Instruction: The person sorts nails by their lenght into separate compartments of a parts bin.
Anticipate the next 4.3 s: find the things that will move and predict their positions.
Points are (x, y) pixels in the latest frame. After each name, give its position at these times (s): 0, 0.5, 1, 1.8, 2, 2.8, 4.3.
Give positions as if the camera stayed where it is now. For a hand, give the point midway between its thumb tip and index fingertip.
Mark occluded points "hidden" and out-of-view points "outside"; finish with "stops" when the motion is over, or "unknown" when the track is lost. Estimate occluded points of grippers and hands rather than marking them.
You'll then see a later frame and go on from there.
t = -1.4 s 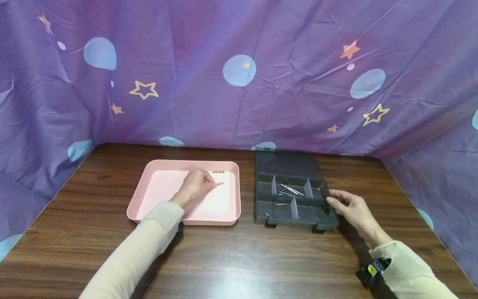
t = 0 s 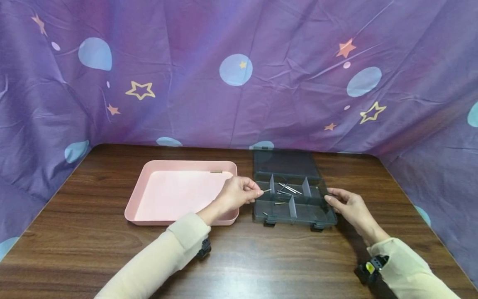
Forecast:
brass nail: (266, 191) (281, 200) (286, 203) (283, 214) stops
left hand: (267, 192) (280, 200) (287, 203) (288, 206) (287, 207) (279, 199) (226, 173)

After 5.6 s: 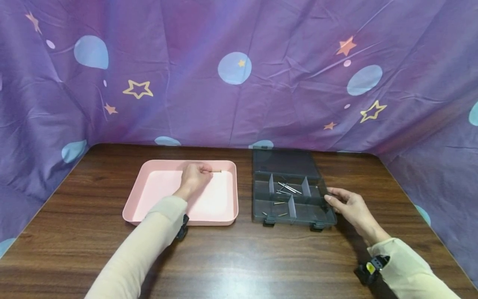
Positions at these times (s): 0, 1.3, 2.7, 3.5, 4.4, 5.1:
brass nail: (216, 171) (217, 174) (223, 173) (244, 175) (275, 196) (284, 203)
left hand: (219, 172) (219, 176) (224, 175) (246, 176) (275, 196) (284, 202)

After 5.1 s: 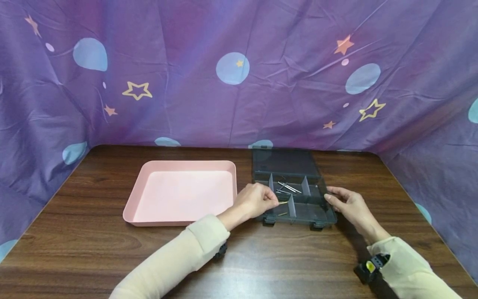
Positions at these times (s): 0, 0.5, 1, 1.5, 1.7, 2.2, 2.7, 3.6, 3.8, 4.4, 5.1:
brass nail: (283, 203) (284, 207) (281, 214) stops
translucent gray parts bin lid: (284, 161) (284, 161) (284, 161) (284, 161) (284, 161) (284, 161) (284, 161) (284, 160) (286, 158) (291, 152) (301, 167)
left hand: (284, 202) (285, 205) (285, 204) (280, 193) (269, 175) (260, 156) (262, 155) (259, 157) (260, 156) (263, 153) (265, 167)
right hand: (330, 190) (330, 190) (330, 190) (331, 190) (333, 185) (333, 170) (323, 167) (319, 164) (321, 163) (329, 161) (340, 175)

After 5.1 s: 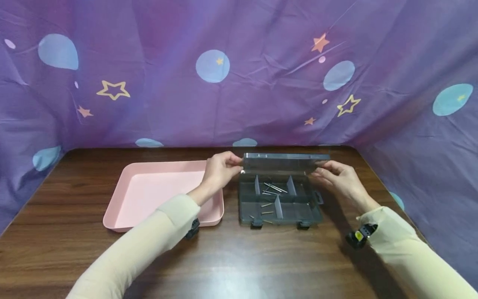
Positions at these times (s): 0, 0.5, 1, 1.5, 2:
translucent gray parts bin lid: (284, 163) (284, 179) (281, 190) (279, 194) (278, 193)
left hand: (249, 164) (250, 180) (252, 203) (254, 213) (254, 213)
right hand: (322, 170) (326, 178) (327, 192) (323, 204) (321, 207)

